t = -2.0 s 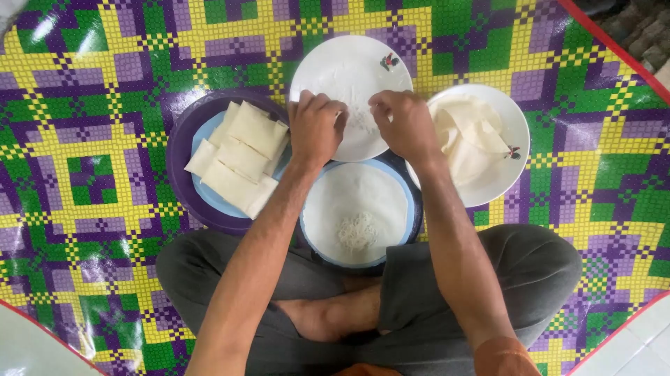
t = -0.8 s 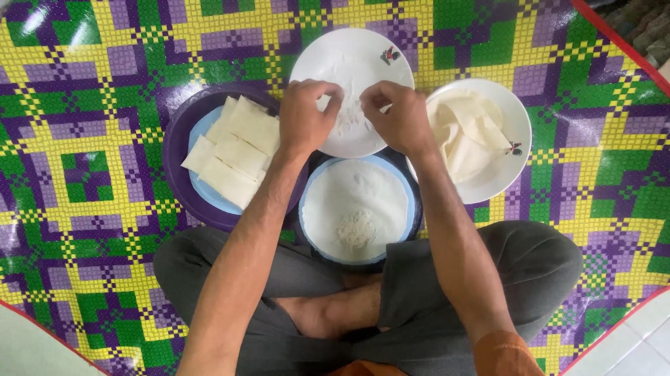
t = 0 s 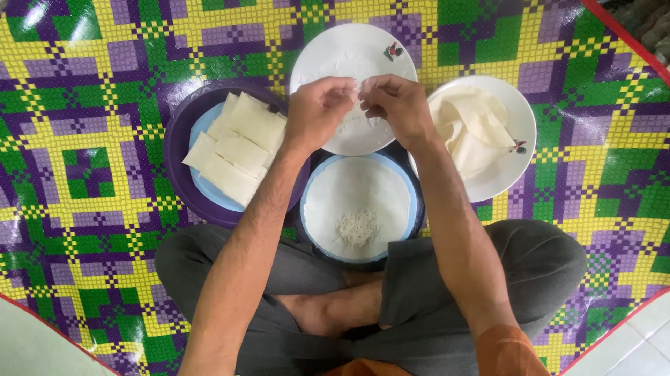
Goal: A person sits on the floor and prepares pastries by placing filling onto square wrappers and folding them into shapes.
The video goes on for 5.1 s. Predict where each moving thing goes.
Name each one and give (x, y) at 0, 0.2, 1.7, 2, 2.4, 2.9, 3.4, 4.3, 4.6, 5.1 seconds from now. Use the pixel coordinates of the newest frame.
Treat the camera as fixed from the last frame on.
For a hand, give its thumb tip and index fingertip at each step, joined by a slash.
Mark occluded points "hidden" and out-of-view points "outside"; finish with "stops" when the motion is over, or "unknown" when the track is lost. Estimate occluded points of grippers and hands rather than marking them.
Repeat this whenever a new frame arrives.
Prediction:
pinch of white shredded filling: (357, 94) (356, 101) (350, 115) (328, 211) (323, 247) (312, 265) (312, 265) (312, 265) (312, 265) hidden
left hand: (353, 98)/(355, 86) (347, 105)/(350, 93) (352, 117)/(352, 103) (336, 194)/(337, 183) (331, 226)/(340, 209) (321, 221)/(331, 201) (341, 216)/(339, 218) (328, 218)/(332, 209) (330, 220)/(338, 208) (339, 227)/(344, 213)
right hand: (369, 90)/(364, 87) (375, 98)/(368, 93) (360, 112)/(355, 104) (358, 189)/(349, 178) (354, 220)/(342, 208) (353, 224)/(344, 210) (367, 214)/(361, 205) (357, 215)/(347, 205) (369, 224)/(366, 213) (356, 218)/(350, 208)

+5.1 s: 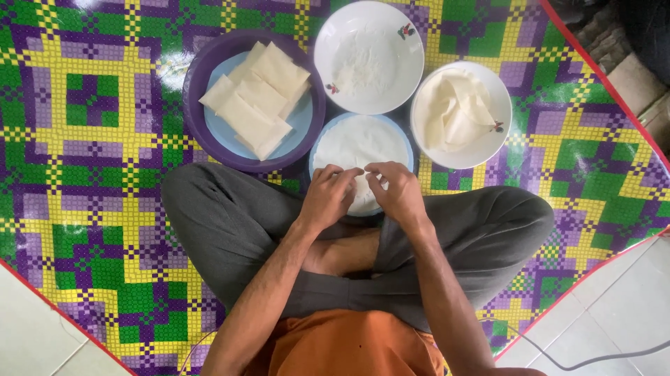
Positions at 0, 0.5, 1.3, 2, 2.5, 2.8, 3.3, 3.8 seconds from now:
pinch of white shredded filling: hidden hidden hidden (366, 76) (373, 69) (366, 58) (375, 60) (384, 54)
left hand: (354, 187)/(363, 172) (353, 184)/(362, 170) (369, 171)/(360, 178) (356, 92)/(354, 82) (367, 64)/(367, 60) (375, 51)/(372, 49) (376, 72)/(369, 62) (369, 58)/(365, 59)
right hand: (373, 177)/(368, 167) (383, 173)/(371, 168) (383, 132)/(383, 127) (379, 73)/(376, 70) (388, 70)/(382, 61) (369, 82)/(366, 76) (390, 59)/(384, 55) (416, 36)/(408, 32)

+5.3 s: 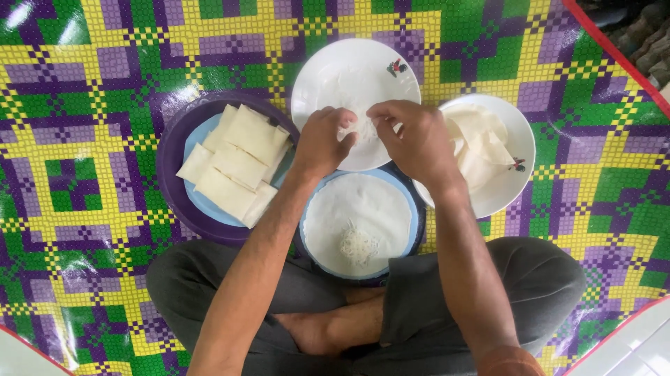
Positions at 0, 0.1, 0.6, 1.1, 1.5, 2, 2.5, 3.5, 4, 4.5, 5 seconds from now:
pinch of white shredded filling: (360, 127) (363, 126) (353, 123) (370, 119) (356, 122) (359, 132) (353, 117) (349, 203) (330, 242) (321, 254) (338, 249)
left hand: (351, 134)/(353, 123) (354, 134)/(354, 122) (351, 118)/(345, 117) (370, 111)/(373, 104) (354, 109)/(350, 108) (348, 97)/(375, 103) (364, 117)/(364, 95) (347, 204)/(348, 210) (327, 252)/(327, 251) (325, 258)/(327, 251) (332, 237)/(345, 245)
right hand: (385, 120)/(371, 113) (381, 123)/(371, 114) (364, 117)/(361, 111) (375, 105)/(357, 103) (372, 118)/(364, 110) (383, 127)/(361, 110) (377, 110)/(363, 108) (371, 210)/(357, 196) (356, 234)/(356, 229) (378, 259)/(351, 245) (347, 267)/(340, 229)

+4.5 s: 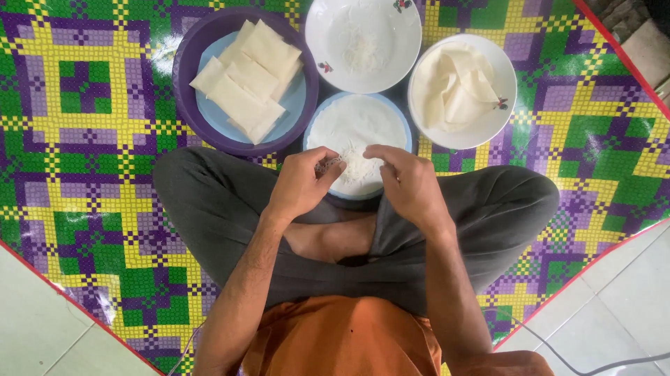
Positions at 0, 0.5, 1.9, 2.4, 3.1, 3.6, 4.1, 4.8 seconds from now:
pinch of white shredded filling: (335, 163) (348, 165) (335, 157) (337, 161) (357, 162) (361, 160) (362, 161) (350, 162)
left hand: (339, 165)/(340, 163) (345, 150)/(353, 167) (339, 158)/(344, 148) (342, 175)/(350, 134) (355, 166)/(363, 146) (347, 159)/(355, 153) (344, 166)/(357, 140) (333, 146)/(337, 138)
right hand: (388, 165)/(365, 151) (355, 182)/(352, 145) (380, 159)/(368, 149) (371, 153)/(368, 141) (369, 163)/(364, 152) (381, 160)/(375, 153) (390, 157)/(371, 147) (370, 144)/(362, 138)

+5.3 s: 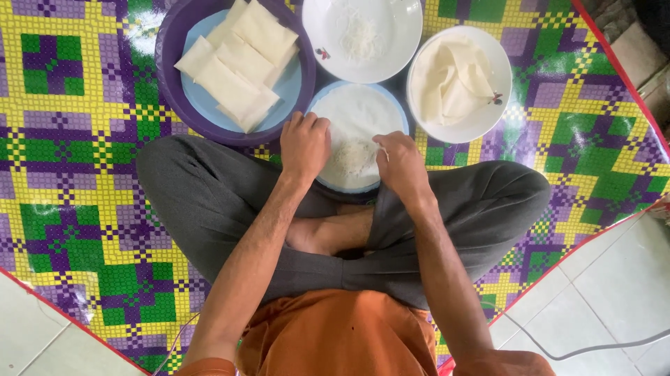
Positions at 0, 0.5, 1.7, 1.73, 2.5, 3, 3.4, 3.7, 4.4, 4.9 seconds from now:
pinch of white shredded filling: hidden hidden hidden hidden hidden (379, 34) (382, 41) (402, 17) (380, 35) (385, 25)
left hand: (325, 128)/(325, 130) (344, 147)/(345, 145) (345, 167)/(352, 158) (345, 165)/(352, 157) (362, 157)/(347, 159) (377, 93)/(371, 95) (373, 58)/(375, 52) (371, 56)/(374, 47) (375, 28)/(374, 25) (380, 27)/(386, 15)
right hand: (381, 150)/(373, 139) (382, 147)/(370, 134) (376, 160)/(366, 156) (375, 160)/(366, 154) (374, 145)/(369, 139) (398, 55)/(392, 52) (388, 43)/(390, 44) (412, 13)/(406, 8) (392, 47)/(390, 38) (397, 22)/(390, 19)

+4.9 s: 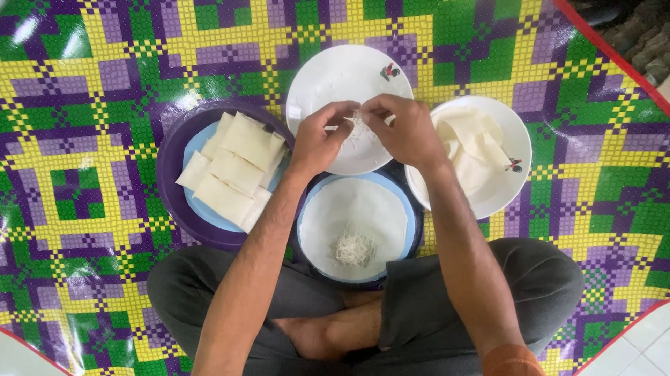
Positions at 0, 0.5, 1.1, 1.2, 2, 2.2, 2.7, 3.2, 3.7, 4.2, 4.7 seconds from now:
pinch of white shredded filling: (357, 121) (359, 124) (358, 126) (359, 125) (355, 121) (356, 120) (351, 118) (359, 120) (357, 121) (353, 154) (352, 248)
left hand: (353, 122)/(359, 107) (348, 119)/(348, 115) (343, 128)/(348, 117) (343, 126)/(348, 117) (348, 111)/(362, 108) (354, 118)/(357, 113) (362, 131)/(366, 106) (358, 124)/(361, 112) (360, 123)/(360, 114) (342, 161)/(345, 153) (334, 243)/(346, 234)
right hand: (370, 116)/(363, 113) (382, 116)/(373, 109) (383, 118)/(373, 111) (382, 120)/(374, 110) (371, 122)/(363, 117) (377, 118)/(367, 108) (362, 125)/(358, 114) (369, 121)/(366, 113) (364, 119)/(361, 113) (359, 155)/(360, 144) (376, 230)/(367, 222)

